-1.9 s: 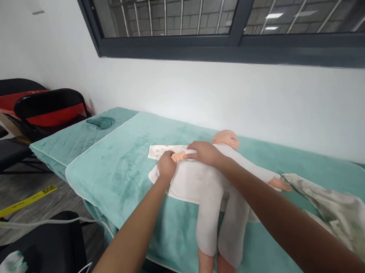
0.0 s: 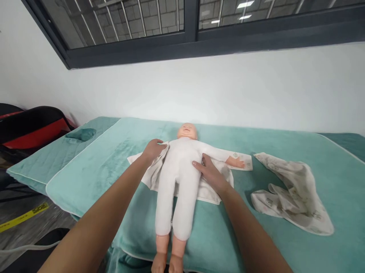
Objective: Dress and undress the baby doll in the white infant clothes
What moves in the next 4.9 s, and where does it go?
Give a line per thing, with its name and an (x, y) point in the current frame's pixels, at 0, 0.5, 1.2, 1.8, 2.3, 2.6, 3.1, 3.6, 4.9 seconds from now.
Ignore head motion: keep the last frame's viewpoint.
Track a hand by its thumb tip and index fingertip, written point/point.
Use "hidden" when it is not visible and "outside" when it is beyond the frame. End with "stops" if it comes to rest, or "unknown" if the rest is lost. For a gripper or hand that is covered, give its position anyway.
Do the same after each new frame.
white printed baby shirt: (168, 168) (173, 168) (174, 166) (171, 168) (172, 166) (175, 163) (176, 161) (171, 163) (196, 174)
left hand: (167, 146)/(165, 144) (180, 151)/(179, 149) (158, 194)/(166, 184) (155, 202)/(159, 202) (140, 174)/(135, 160) (137, 164)/(138, 151) (132, 158)/(135, 146) (148, 198)/(155, 182) (207, 160)/(210, 155)
right hand: (193, 162)/(195, 155) (193, 161)/(195, 156) (194, 162)/(195, 156) (191, 162)/(197, 153) (191, 163)/(198, 153) (192, 164)/(196, 153) (192, 162)/(196, 153) (192, 162)/(196, 153) (233, 152)/(230, 152)

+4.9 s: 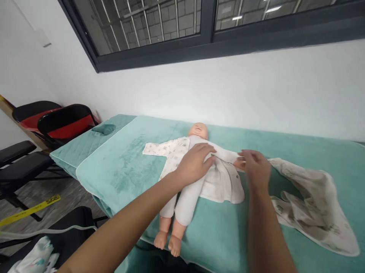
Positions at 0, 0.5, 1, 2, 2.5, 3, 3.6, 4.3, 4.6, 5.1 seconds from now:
baby doll: (191, 167) (188, 166) (179, 166) (187, 169) (186, 170) (186, 170) (186, 170) (182, 172) (186, 162) (188, 157)
white printed baby shirt: (202, 173) (210, 173) (209, 174) (207, 169) (192, 159) (182, 158) (171, 159) (182, 162) (186, 152) (190, 149)
left hand: (213, 158)/(217, 154) (218, 154)/(224, 150) (208, 142)/(214, 141) (224, 154)/(225, 150) (185, 138)/(189, 138) (169, 178)/(171, 166) (158, 178)/(165, 170) (171, 161)/(173, 154) (180, 152)/(179, 144) (177, 148)/(179, 146)
right hand: (243, 154)/(240, 154) (253, 158)/(254, 154) (228, 163)/(232, 167) (226, 167)/(221, 149) (213, 187)/(198, 169) (201, 174)/(204, 170) (196, 190)/(195, 188) (211, 178)/(214, 173) (199, 158)/(206, 151) (245, 188)/(251, 175)

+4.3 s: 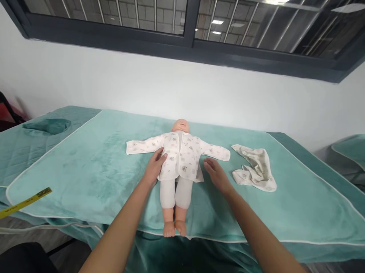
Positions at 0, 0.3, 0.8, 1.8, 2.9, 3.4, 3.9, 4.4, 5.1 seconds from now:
baby doll: (179, 164) (181, 154) (182, 149) (180, 146) stops
white printed baby shirt: (180, 154) (182, 145) (183, 142) (180, 139) stops
white printed baby pants: (257, 168) (257, 168) (257, 168) (217, 170) (171, 180) (164, 173) (169, 178) (174, 174) (184, 181)
left hand: (167, 155)/(165, 149) (174, 146)/(169, 138) (169, 142)/(169, 140) unknown
right hand: (205, 163)/(204, 159) (192, 149)/(193, 143) (225, 167)/(227, 157) (231, 147)/(215, 152) (201, 155)/(201, 162) (180, 177)/(175, 149) (179, 171)/(181, 168) (188, 160)/(186, 159) (180, 161)/(182, 158)

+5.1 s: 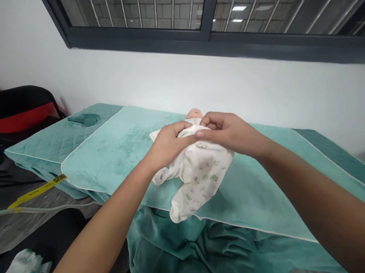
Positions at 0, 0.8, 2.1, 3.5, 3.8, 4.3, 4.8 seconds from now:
baby doll: (194, 118) (194, 118) (194, 118) (199, 144) stops
white printed baby pants: (197, 167) (187, 173) (189, 191) (195, 173) (197, 165) (192, 167) (191, 168)
left hand: (202, 134)/(197, 133) (186, 148)/(185, 146) (193, 171)/(193, 169) (196, 157)/(202, 154) (193, 152)/(199, 146) (192, 152)/(188, 150) (200, 151)/(195, 152)
right hand: (195, 141)/(197, 141) (185, 174)/(181, 171) (194, 187)/(187, 181) (211, 167)/(211, 165) (214, 160)/(215, 160) (213, 162)/(213, 158) (202, 158)/(201, 150)

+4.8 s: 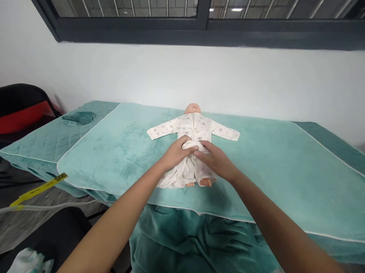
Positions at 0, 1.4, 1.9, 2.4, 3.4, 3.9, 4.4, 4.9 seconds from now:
white printed baby pants: (188, 165) (189, 168) (191, 166) (199, 165) (190, 190) (193, 189) (195, 179) (189, 169)
left hand: (197, 148)/(192, 149) (192, 146)/(194, 146) (192, 149)/(193, 147) (197, 157)/(197, 153) (185, 186)/(181, 179) (184, 187)/(183, 184) (178, 167)/(177, 165) (181, 154)/(181, 152)
right hand: (200, 154)/(199, 147) (192, 161)/(188, 155) (192, 157)/(188, 154) (194, 150)/(190, 148) (186, 176)/(189, 169) (188, 176)/(191, 173) unknown

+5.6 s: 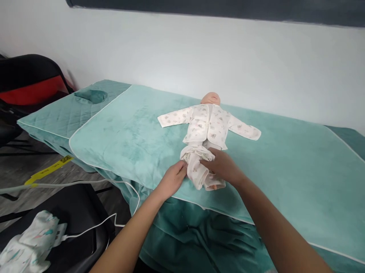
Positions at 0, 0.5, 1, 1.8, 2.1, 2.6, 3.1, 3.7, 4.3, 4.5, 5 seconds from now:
white printed baby pants: (201, 166) (202, 166) (203, 163) (204, 164) (204, 164) (204, 169) (203, 171) (203, 165) (203, 156) (200, 150) (202, 151)
left hand: (188, 165)/(187, 176) (186, 160)/(184, 161) (180, 151)/(181, 153) (176, 127)/(176, 130) (178, 138)/(179, 136) (191, 160)/(193, 155) (192, 156)/(189, 157) (185, 152)/(187, 151) (193, 126)/(198, 126) (193, 120)/(196, 122) (196, 112)/(195, 115)
right hand: (202, 161)/(206, 162) (201, 164)/(202, 161) (204, 154)/(210, 151) (242, 135)/(244, 139) (245, 152)/(247, 151) (220, 162)/(222, 162) (220, 166)/(221, 169) (227, 152)/(225, 150) (225, 130)/(221, 127) (221, 119)/(219, 121) (220, 113)/(219, 115)

